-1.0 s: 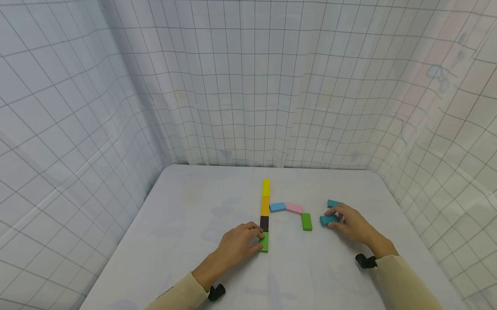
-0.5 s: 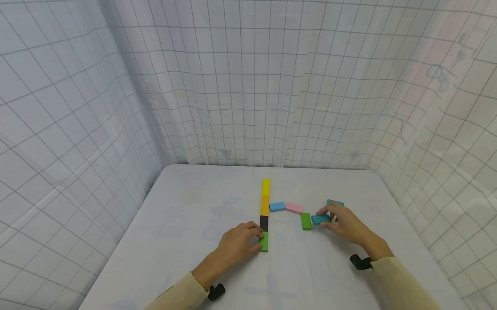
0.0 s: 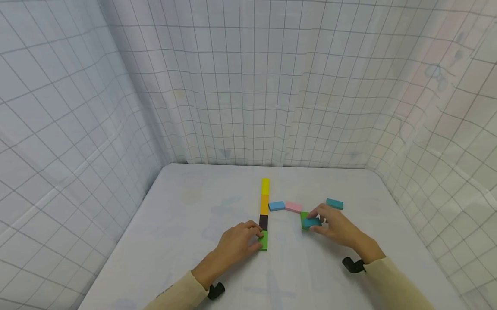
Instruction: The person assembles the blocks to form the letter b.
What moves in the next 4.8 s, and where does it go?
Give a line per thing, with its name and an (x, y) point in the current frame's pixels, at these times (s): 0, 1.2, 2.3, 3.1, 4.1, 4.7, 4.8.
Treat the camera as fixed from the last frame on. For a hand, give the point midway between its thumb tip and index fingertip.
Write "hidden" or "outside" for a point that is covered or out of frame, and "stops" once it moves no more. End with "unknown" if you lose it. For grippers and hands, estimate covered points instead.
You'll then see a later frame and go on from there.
teal block: (312, 223) (293, 233) (281, 242) stops
right hand: (301, 225) (284, 235) (270, 245) (266, 245) (281, 234) (295, 225) (297, 224)

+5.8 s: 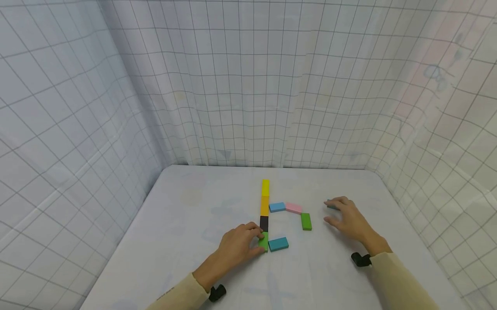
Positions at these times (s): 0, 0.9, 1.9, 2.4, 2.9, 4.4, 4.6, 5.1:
teal block: (332, 206) (332, 206) (335, 205) (335, 206) (335, 206) (326, 209) (323, 211) (317, 215)
right hand: (317, 211) (324, 205) (325, 206) (325, 206) (326, 206) (317, 210) (314, 212) (309, 215)

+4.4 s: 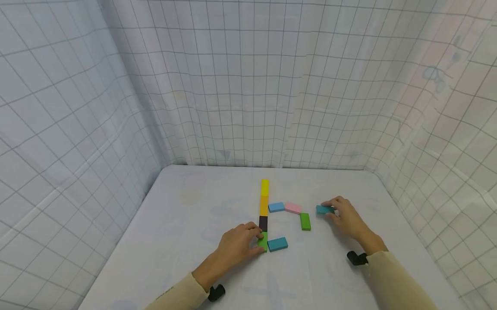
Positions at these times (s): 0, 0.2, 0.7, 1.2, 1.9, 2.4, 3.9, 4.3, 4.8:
teal block: (325, 209) (322, 211) (316, 215) (313, 220) (305, 226) (302, 231) (295, 238) stops
right hand: (316, 210) (313, 212) (308, 215) (303, 219) (296, 228) (292, 232) (285, 238) (287, 235) (294, 222)

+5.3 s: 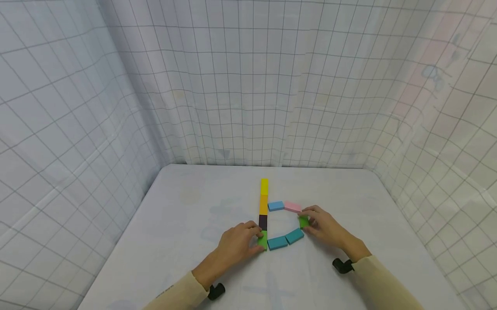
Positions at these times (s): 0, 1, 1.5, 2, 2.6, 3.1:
right hand: (293, 222) (292, 212) stops

